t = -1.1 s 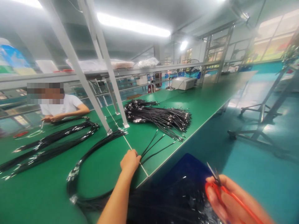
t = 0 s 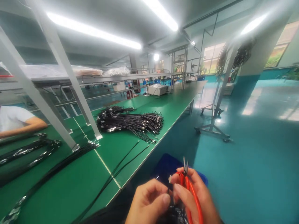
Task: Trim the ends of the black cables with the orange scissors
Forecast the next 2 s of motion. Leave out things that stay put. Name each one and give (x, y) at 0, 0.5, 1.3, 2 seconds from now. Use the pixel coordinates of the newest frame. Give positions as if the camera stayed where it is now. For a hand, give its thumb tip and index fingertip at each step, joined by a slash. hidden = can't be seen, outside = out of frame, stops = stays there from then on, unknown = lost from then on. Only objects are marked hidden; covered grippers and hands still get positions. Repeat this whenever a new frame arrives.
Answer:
orange-handled scissors: (187, 184) (182, 187) (172, 191) (170, 191)
black cable with metal tip: (170, 192) (163, 194) (146, 197) (140, 203)
left hand: (171, 193)/(168, 197) (168, 204)/(167, 212) (159, 190)/(158, 200) (149, 193)/(155, 187)
right hand: (173, 180)/(178, 172) (167, 184)/(174, 178) (161, 190)/(163, 184) (161, 188)/(163, 185)

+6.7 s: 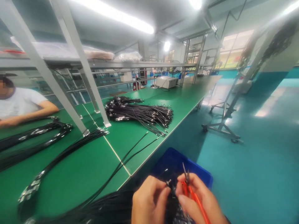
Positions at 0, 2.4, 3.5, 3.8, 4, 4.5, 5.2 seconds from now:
orange-handled scissors: (190, 189) (194, 176) (202, 188) (193, 188) (189, 189) stops
black cable with metal tip: (130, 151) (135, 144) (187, 202) (181, 199) (177, 193) (177, 197) (173, 200)
left hand: (164, 185)/(166, 194) (138, 141)/(136, 138) (182, 200)/(178, 207) (179, 195)/(173, 202) (178, 190)/(174, 192) (175, 185)/(172, 188) (167, 183)/(166, 184)
right hand: (174, 192)/(178, 181) (181, 171)/(180, 169) (183, 183)/(187, 174) (180, 183)/(180, 175) (176, 185)/(177, 177) (178, 186)/(177, 176) (179, 184)/(178, 175)

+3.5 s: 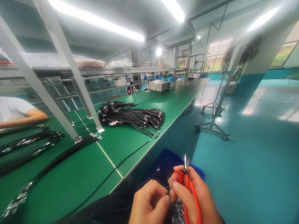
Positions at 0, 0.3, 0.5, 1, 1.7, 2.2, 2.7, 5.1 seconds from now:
orange-handled scissors: (186, 181) (180, 183) (176, 184) (177, 183) (175, 184) (173, 180) (172, 180) hidden
black cable with metal tip: (169, 192) (164, 191) (160, 186) (158, 188) (155, 191) (155, 186) (155, 189) (151, 181)
left hand: (171, 196)/(168, 203) (167, 190)/(162, 198) (165, 185)/(163, 189) (163, 181)/(161, 185) (156, 181)/(156, 181) (158, 187)/(160, 191) (159, 188)/(155, 197) (151, 182)/(153, 188)
right hand: (169, 179)/(175, 171) (168, 179)/(169, 173) (164, 182)/(166, 175) (165, 182)/(166, 174) (166, 180)/(166, 172) (165, 175)/(164, 171) (157, 176)/(163, 170) unknown

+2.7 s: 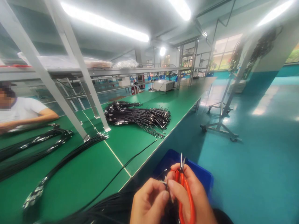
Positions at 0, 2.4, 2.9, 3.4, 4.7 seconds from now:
orange-handled scissors: (182, 180) hidden hidden (188, 188) (184, 204)
black cable with metal tip: (168, 189) (162, 182) (163, 182) (166, 181) (165, 184)
left hand: (170, 189)/(165, 197) (160, 182)/(162, 188) (161, 182)/(164, 188) (164, 181)/(168, 186) (166, 187)/(163, 193)

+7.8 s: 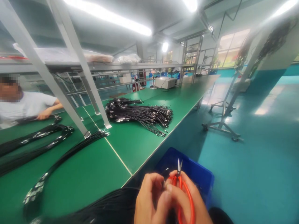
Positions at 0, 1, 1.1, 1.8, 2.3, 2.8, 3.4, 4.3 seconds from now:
orange-handled scissors: (180, 183) (179, 185) (180, 184) (179, 181) (181, 185) (173, 192) (180, 180) (186, 186)
black cable with metal tip: (164, 186) (165, 187) (164, 191) (163, 188) (162, 189) (164, 189) (162, 187) (168, 200)
left hand: (167, 186)/(165, 187) (165, 182)/(163, 186) (161, 180)/(159, 183) (165, 190)/(164, 197) (161, 190)/(157, 198) (166, 193)/(164, 195) (159, 190)/(159, 195) (164, 198)/(172, 206)
right hand: (167, 180)/(170, 176) (172, 180)/(171, 176) (170, 179)/(170, 176) (167, 174)/(168, 173) (165, 178)/(172, 173) (168, 187)/(164, 184) (165, 175)/(170, 169) (178, 193)/(172, 181)

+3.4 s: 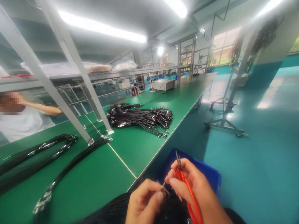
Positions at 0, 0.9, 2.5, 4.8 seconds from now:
orange-handled scissors: (184, 179) (190, 185) (171, 201) (192, 183)
black cable with metal tip: (166, 188) (174, 200) (162, 184) (172, 183)
left hand: (164, 191)/(164, 197) (170, 199)/(177, 206) (162, 183)/(162, 185) (168, 185)/(168, 194)
right hand: (168, 175)/(173, 169) (182, 192)/(176, 180) (163, 209)/(165, 203) (175, 186)/(181, 173)

